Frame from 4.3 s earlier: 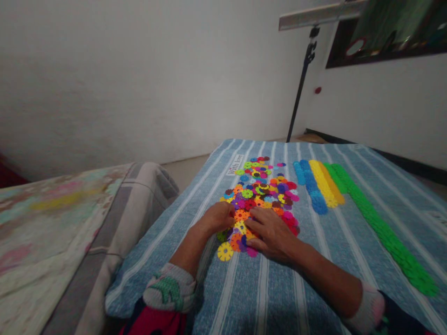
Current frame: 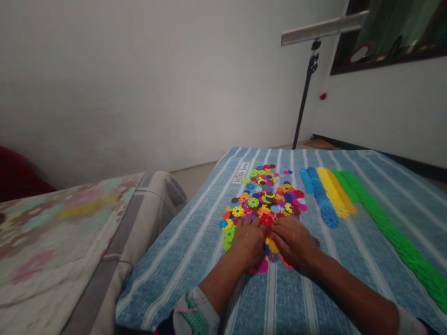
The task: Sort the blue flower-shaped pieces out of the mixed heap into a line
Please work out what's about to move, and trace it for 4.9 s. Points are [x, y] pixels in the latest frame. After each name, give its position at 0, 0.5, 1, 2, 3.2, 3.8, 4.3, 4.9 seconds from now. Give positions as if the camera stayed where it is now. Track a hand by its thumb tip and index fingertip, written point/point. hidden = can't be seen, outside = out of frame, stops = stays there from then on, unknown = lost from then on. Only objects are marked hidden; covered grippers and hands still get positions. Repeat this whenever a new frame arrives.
light blue flower-shaped piece: hidden hidden hidden hidden hidden hidden [243, 204] [328, 213]
left hand: [262, 237]/[264, 234] [270, 226]/[266, 219] [279, 229]/[275, 222] [261, 228]/[259, 224] [240, 221]/[238, 220] [234, 211]/[233, 219] [243, 203]/[243, 213] [321, 208]/[318, 217]
right hand: [272, 234]/[271, 239] [294, 263]/[287, 259] [296, 264]/[287, 262] [298, 265]/[287, 261] [298, 265]/[288, 262] [298, 265]/[288, 262] [292, 263]/[288, 264] [289, 262]/[284, 260]

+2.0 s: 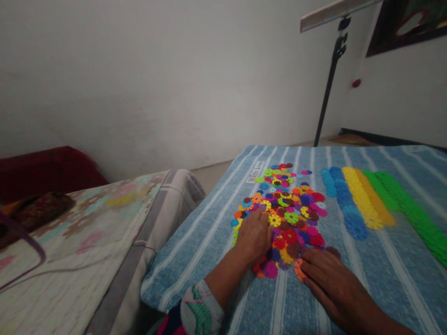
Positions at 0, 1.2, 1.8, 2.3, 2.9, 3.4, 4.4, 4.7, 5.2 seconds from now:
light blue flower-shaped piece: hidden hidden hidden [253, 204] [352, 221] [356, 225] stops
left hand: [272, 229]/[270, 225] [251, 220]/[249, 219] [245, 210]/[244, 217] [254, 203]/[254, 213] [343, 214]/[339, 223] [348, 215]/[345, 220] [247, 219]/[247, 215] [245, 218]/[244, 217] [247, 218]/[242, 213]
right hand: [309, 276]/[298, 268] [310, 275]/[298, 270] [309, 275]/[298, 269] [303, 271]/[299, 272] [300, 269]/[295, 266] [302, 272]/[292, 261] [301, 270]/[299, 274] stops

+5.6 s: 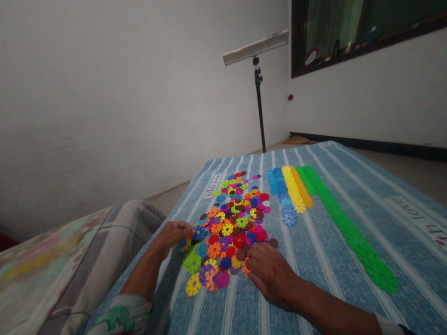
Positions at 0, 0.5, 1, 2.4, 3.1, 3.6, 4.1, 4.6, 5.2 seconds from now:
yellow flower-shaped piece: [193, 285] [193, 285] [193, 285] [193, 285] [193, 285] [189, 290] [199, 273] [263, 214] [305, 209]
blue flower-shaped piece: [198, 234] [280, 222] [290, 221] [289, 226] stops
left hand: [201, 230]/[191, 234] [275, 221]/[271, 223] [282, 219]/[282, 217] [200, 225]/[203, 228] [203, 225]/[205, 225] [199, 218]/[201, 216] [200, 217]/[203, 217] stops
right hand: [249, 272]/[250, 276] [248, 272]/[248, 274] [250, 276]/[248, 272] [250, 275]/[249, 280] [250, 277]/[246, 277] [190, 320]/[190, 305] [201, 278]/[204, 281] [267, 211]/[266, 216] [305, 203]/[308, 212]

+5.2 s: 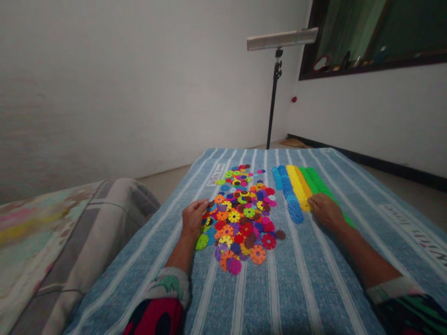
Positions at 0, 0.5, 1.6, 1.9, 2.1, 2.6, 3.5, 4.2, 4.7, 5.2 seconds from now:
yellow flower-shaped piece: hidden hidden [238, 228] [284, 201] [310, 198] [314, 201] hidden hidden hidden hidden
yellow flower-shaped piece: hidden hidden hidden hidden hidden hidden [235, 216] [247, 214] [310, 207] hidden
right hand: [308, 200]/[309, 209] [278, 211]/[275, 212] [239, 243]/[240, 250] [285, 196]/[281, 201] [310, 190]/[309, 196] [312, 196]/[315, 203] [239, 219]/[239, 222] [251, 207]/[249, 212] [313, 202]/[311, 206] [298, 202]/[295, 204]

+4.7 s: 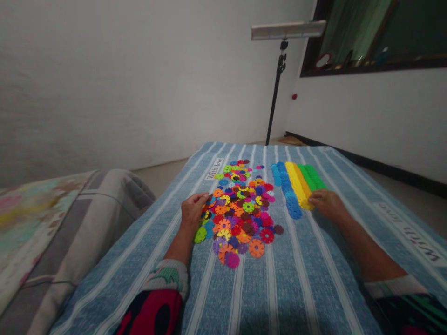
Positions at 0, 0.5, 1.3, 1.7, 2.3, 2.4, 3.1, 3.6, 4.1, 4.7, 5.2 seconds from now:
yellow flower-shaped piece: hidden hidden [222, 236] [226, 238] [269, 201] [288, 197] [306, 204] hidden hidden hidden hidden
right hand: [311, 198]/[308, 203] [297, 198]/[293, 200] [223, 244]/[223, 238] [223, 242]/[227, 239] [271, 199]/[276, 203] [288, 194]/[294, 200] [306, 199]/[306, 200] [234, 248]/[239, 244] [235, 235]/[240, 233] [243, 228]/[248, 227] [249, 224]/[246, 225]

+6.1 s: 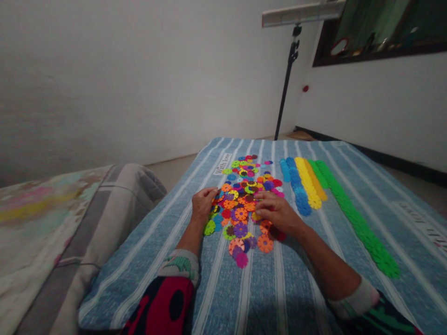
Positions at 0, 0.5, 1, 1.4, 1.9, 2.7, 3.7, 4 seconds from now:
yellow flower-shaped piece: [258, 217] [289, 211] [316, 206] [316, 206] [316, 206] [316, 206] hidden hidden
yellow flower-shaped piece: hidden hidden hidden hidden hidden [255, 225] [318, 204] hidden

